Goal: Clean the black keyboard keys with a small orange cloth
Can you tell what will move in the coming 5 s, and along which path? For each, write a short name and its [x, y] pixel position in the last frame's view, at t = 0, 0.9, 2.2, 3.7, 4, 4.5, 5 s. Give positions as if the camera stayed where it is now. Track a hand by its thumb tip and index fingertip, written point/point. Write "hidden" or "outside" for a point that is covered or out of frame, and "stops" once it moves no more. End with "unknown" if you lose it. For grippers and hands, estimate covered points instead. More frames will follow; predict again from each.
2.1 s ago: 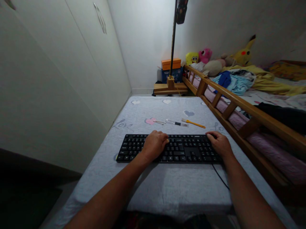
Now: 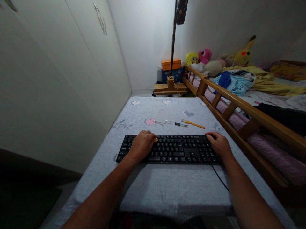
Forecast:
small orange cloth: [156, 139] [127, 140] [141, 142] [144, 157] [157, 160] [173, 148] [156, 137]
left hand: [156, 139]/[156, 141] [126, 141]/[127, 143] [141, 142]/[142, 144] [145, 151]/[145, 146] [158, 153]/[158, 152] [154, 152]/[155, 153] [123, 123]/[124, 125]
right hand: [207, 135]/[205, 136] [208, 135]/[206, 136] [208, 135]/[206, 135] [195, 140]/[192, 138] [163, 164]/[156, 146] [173, 147]/[173, 142] [156, 137]/[155, 137]

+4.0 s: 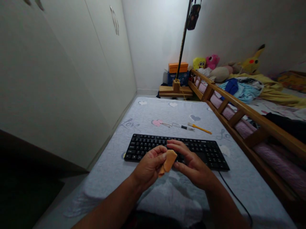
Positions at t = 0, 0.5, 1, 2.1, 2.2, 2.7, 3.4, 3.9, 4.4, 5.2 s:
small orange cloth: [168, 161] [185, 151] [165, 138] [155, 141] [152, 142] [171, 145] [172, 141] [186, 144] [184, 144] [153, 145]
left hand: [170, 154]/[168, 153] [165, 153]/[164, 154] [132, 121]/[132, 124] [137, 127]/[140, 127] stops
right hand: [173, 165]/[167, 147] [185, 149]/[184, 145] [165, 138]/[164, 138] [156, 141]/[155, 143] [153, 142]/[152, 143] [172, 144]/[171, 147] [174, 142]/[172, 144] [187, 144]/[185, 146] [184, 144]/[181, 146] [152, 145]/[152, 147]

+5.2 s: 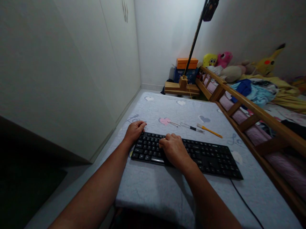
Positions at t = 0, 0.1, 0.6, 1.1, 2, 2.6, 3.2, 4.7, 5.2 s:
small orange cloth: [161, 146] [165, 147] [185, 149] [197, 152] [199, 151] [175, 150] [172, 151] [198, 154] [196, 147]
right hand: [161, 146]/[160, 147] [165, 146]/[164, 148] [187, 148]/[183, 150] [199, 151]/[196, 153] [199, 152]/[197, 152] [175, 149]/[173, 151] [173, 151]/[172, 155] [200, 155]/[196, 157] [198, 148]/[194, 148]

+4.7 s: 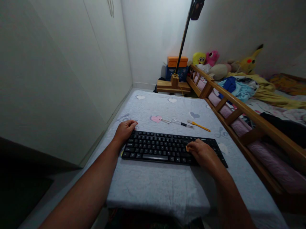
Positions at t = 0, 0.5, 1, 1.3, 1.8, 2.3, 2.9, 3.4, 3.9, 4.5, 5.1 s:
small orange cloth: [188, 148] [186, 142] [177, 150] [155, 147] [173, 149] [150, 152] [177, 155] [192, 156] [160, 156] [170, 160] [185, 161]
right hand: [190, 149]/[186, 151] [188, 142]/[185, 143] [178, 150]/[175, 152] [156, 147]/[154, 149] [175, 148]/[172, 153] [151, 151]/[151, 154] [180, 153]/[176, 157] [194, 155]/[189, 156] [162, 156]/[159, 158] [172, 159]/[170, 164] [188, 160]/[183, 164]

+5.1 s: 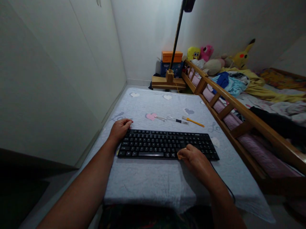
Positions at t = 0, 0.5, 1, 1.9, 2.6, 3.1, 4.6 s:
small orange cloth: [180, 156] [181, 149] [186, 132] [191, 133] [193, 145] [194, 136] [202, 143]
right hand: [182, 155]/[178, 159] [184, 150]/[180, 151] [187, 133]/[185, 134] [191, 134]/[188, 135] [195, 145]/[190, 146] [194, 137]/[191, 137] [202, 144]/[198, 144]

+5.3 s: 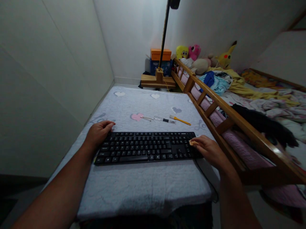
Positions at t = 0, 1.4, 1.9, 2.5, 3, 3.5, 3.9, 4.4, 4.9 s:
small orange cloth: [193, 142] [196, 153] [194, 142] [199, 142] [201, 148] [198, 145] [182, 121] stops
right hand: [193, 144]/[189, 144] [197, 153]/[193, 154] [195, 143]/[192, 143] [199, 143]/[196, 144] [201, 149]/[197, 148] [199, 145]/[194, 146] [182, 122]/[181, 118] [156, 118]/[154, 119] [148, 118]/[147, 120]

